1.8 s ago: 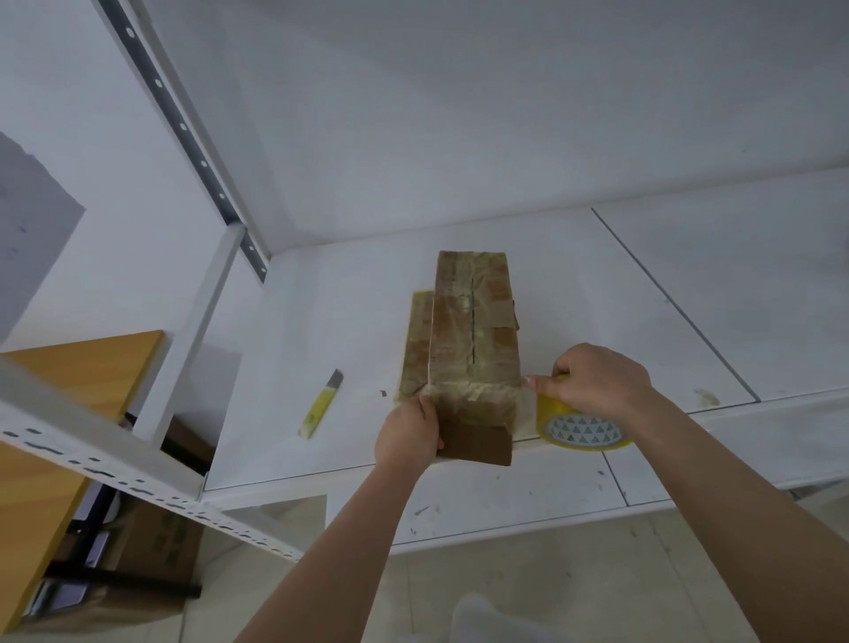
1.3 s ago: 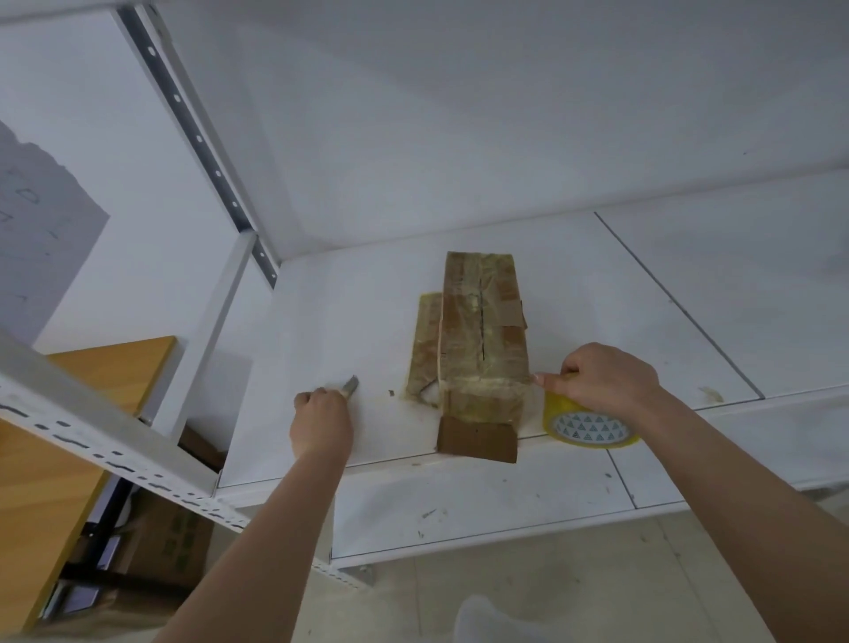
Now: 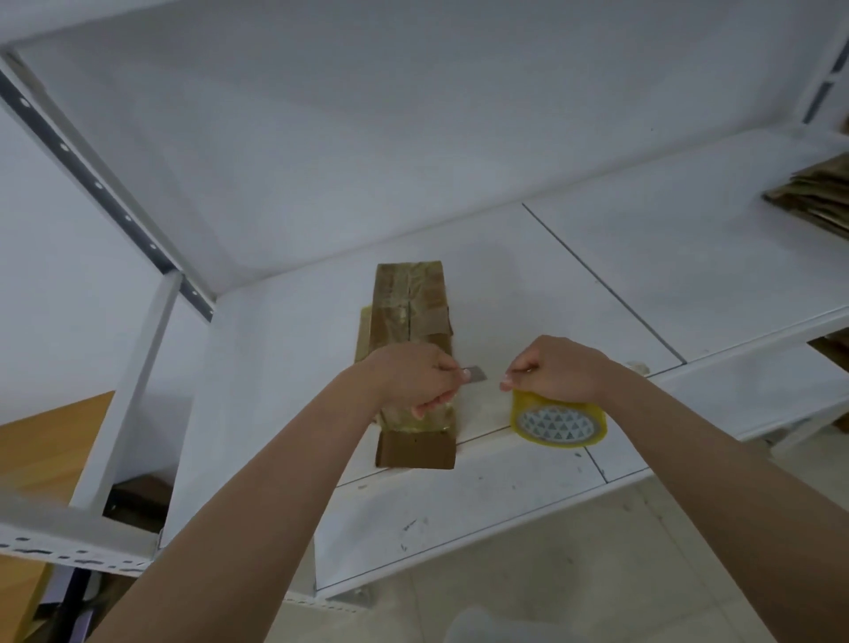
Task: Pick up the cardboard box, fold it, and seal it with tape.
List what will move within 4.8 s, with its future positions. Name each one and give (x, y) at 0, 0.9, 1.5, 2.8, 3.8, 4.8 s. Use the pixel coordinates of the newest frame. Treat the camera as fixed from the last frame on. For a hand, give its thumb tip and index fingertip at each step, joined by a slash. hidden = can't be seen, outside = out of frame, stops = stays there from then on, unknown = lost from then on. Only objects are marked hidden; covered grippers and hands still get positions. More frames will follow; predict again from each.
long brown cardboard box: (410, 342) (410, 342) (410, 342) (402, 365) (382, 357) (388, 362)
yellow tape roll: (558, 418) (571, 410) (536, 372) (549, 374) stops
yellow utility knife: (451, 379) (451, 356) (470, 333) (274, 450) stops
left hand: (470, 366)/(442, 398) (461, 387)/(454, 357) (503, 337)/(497, 353) (389, 390)/(388, 369) (330, 300)/(364, 287) (328, 299)/(348, 290)
right hand: (497, 378)/(497, 387) (523, 349)/(530, 371) (520, 300)/(510, 322) (419, 383)/(430, 352) (401, 320)/(409, 291) (468, 284)/(436, 270)

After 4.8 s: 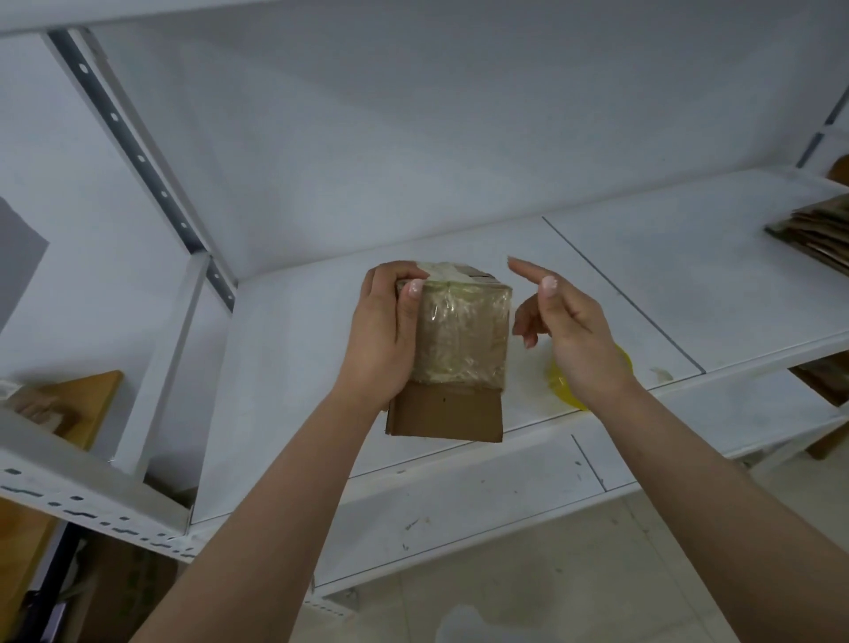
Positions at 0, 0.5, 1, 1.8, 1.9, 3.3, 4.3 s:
long brown cardboard box: (454, 345) (460, 351) (457, 347) (440, 370) (441, 372) (496, 296) (480, 343)
left hand: (409, 279)/(420, 274) (411, 288)/(418, 280) (437, 314)/(432, 296) (442, 412)/(440, 367) (434, 407)/(440, 367) (462, 308)/(438, 286) (447, 379)/(410, 343)
right hand: (544, 275)/(508, 261) (509, 287)/(485, 277) (497, 311)/(491, 285) (463, 401)/(457, 367) (462, 402)/(454, 368) (524, 320)/(501, 327) (487, 354)/(541, 287)

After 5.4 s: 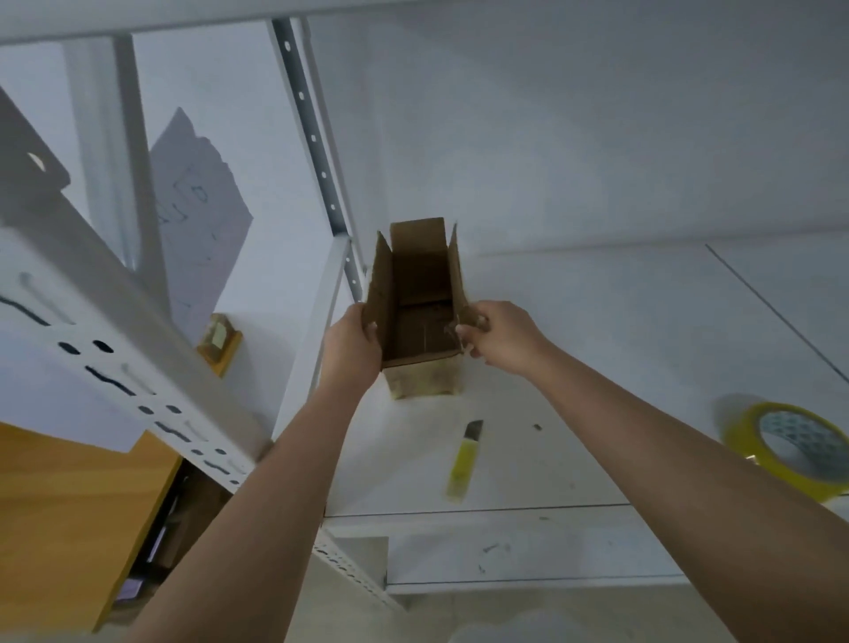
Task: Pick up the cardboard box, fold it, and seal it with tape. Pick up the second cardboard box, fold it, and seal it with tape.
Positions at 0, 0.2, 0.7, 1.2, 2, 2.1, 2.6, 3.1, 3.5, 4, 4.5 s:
long brown cardboard box: (419, 308) (423, 305) (411, 275) (401, 259) (396, 265) stops
left hand: (368, 321)/(370, 311) (421, 314)/(395, 282) (416, 320)/(438, 307) (419, 292)/(418, 288) (810, 394)/(818, 345) outside outside outside outside outside outside
right hand: (456, 322)/(464, 330) (457, 317)/(470, 328) (491, 301)/(507, 296) (520, 317)/(535, 313) outside outside outside outside outside outside outside

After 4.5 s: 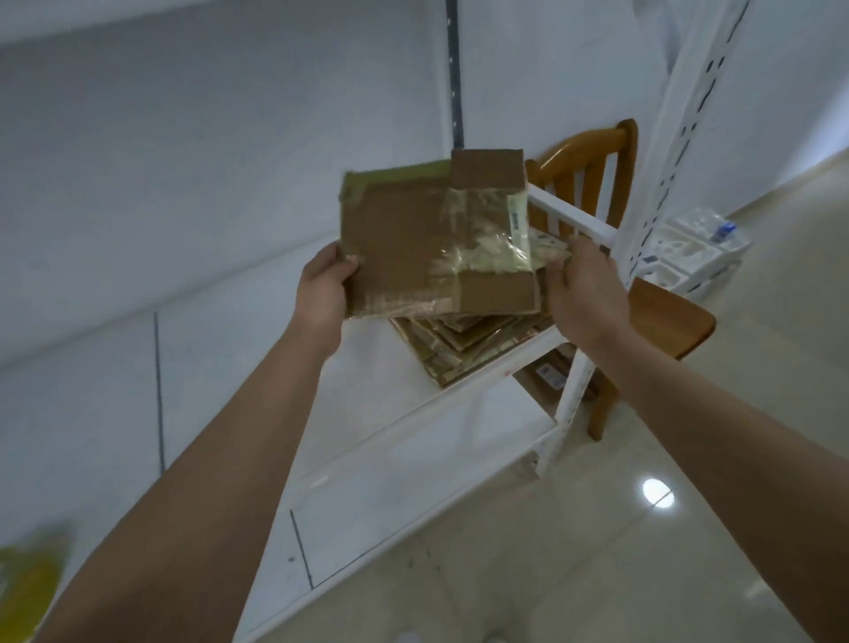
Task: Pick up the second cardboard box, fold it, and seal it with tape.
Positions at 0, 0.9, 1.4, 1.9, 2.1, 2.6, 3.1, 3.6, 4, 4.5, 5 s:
small brown cardboard box: (444, 239) outside outside outside outside outside outside outside outside outside outside
yellow tape roll: (26, 583) (26, 583) (26, 583) (26, 583) (26, 583) (26, 583) (26, 583) (26, 583) (26, 583) (8, 598) (25, 576)
left hand: (353, 265)/(370, 248) outside outside outside outside outside outside outside outside outside outside
right hand: (551, 249)/(558, 247) outside outside outside outside outside outside outside outside outside outside

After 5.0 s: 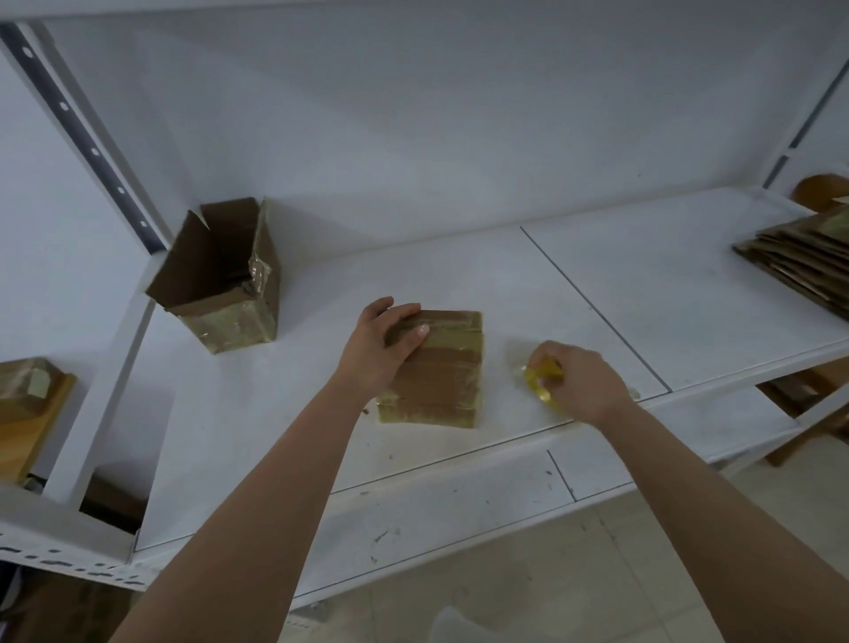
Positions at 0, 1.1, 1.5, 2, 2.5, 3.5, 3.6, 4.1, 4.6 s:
yellow tape roll: (550, 381) (422, 306) (431, 304) (431, 306) (431, 307) (519, 310) (558, 330) (528, 380) (518, 384)
left hand: (424, 323)/(420, 305) (374, 299)/(407, 315) (357, 309)/(384, 309) (360, 332)/(389, 335) (376, 343)/(397, 350) (445, 367)/(419, 295) (446, 371)/(422, 297) (446, 372)/(423, 294) (457, 353)/(445, 303)
right hand: (543, 379)/(530, 370) (432, 287)/(426, 296) (406, 263)/(416, 279) (391, 271)/(418, 295) (394, 275)/(428, 299) (480, 263)/(529, 288) (501, 292)/(552, 316) (487, 330)/(518, 364) (481, 332)/(515, 367)

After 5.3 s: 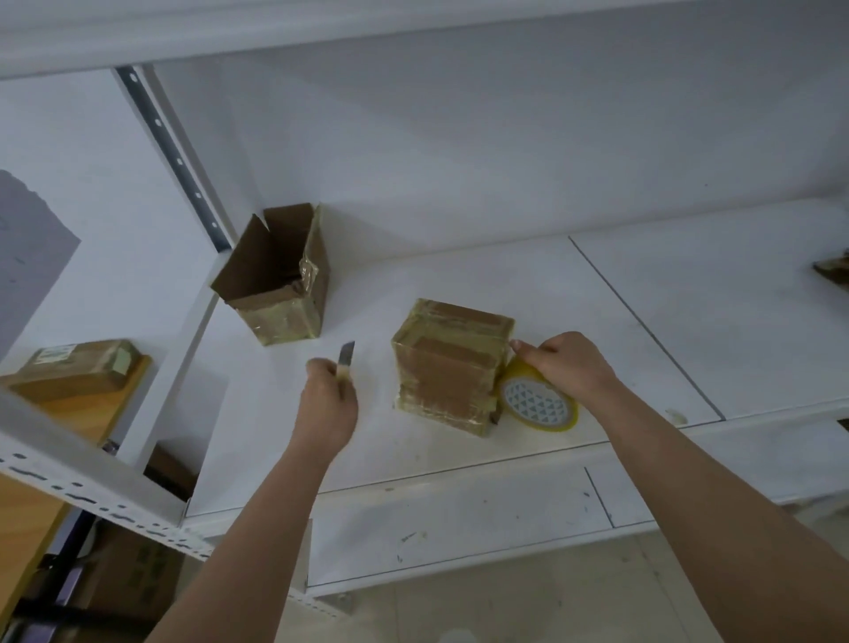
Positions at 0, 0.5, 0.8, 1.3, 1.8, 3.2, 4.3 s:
small brown cardboard box: (451, 365) (456, 366) (462, 362) (470, 361) (469, 359) (440, 390) (426, 383)
yellow tape roll: (537, 395) (536, 397) (547, 407) (576, 416) (570, 418) (560, 415) (552, 399)
yellow utility knife: (342, 374) (494, 310) (484, 327) (506, 347) (524, 353) (465, 355) (366, 318)
left hand: (344, 375)/(338, 377) (506, 299)/(493, 333) (485, 320)/(475, 349) (514, 340)/(494, 355) (510, 342)/(498, 352) (460, 405)/(479, 349) (400, 315)/(383, 345)
right hand: (509, 339)/(539, 377) (528, 365)/(524, 363) (518, 366)/(521, 363) (546, 362)/(549, 381) (552, 359)/(552, 380) (541, 359)/(536, 372) (497, 343)/(509, 352)

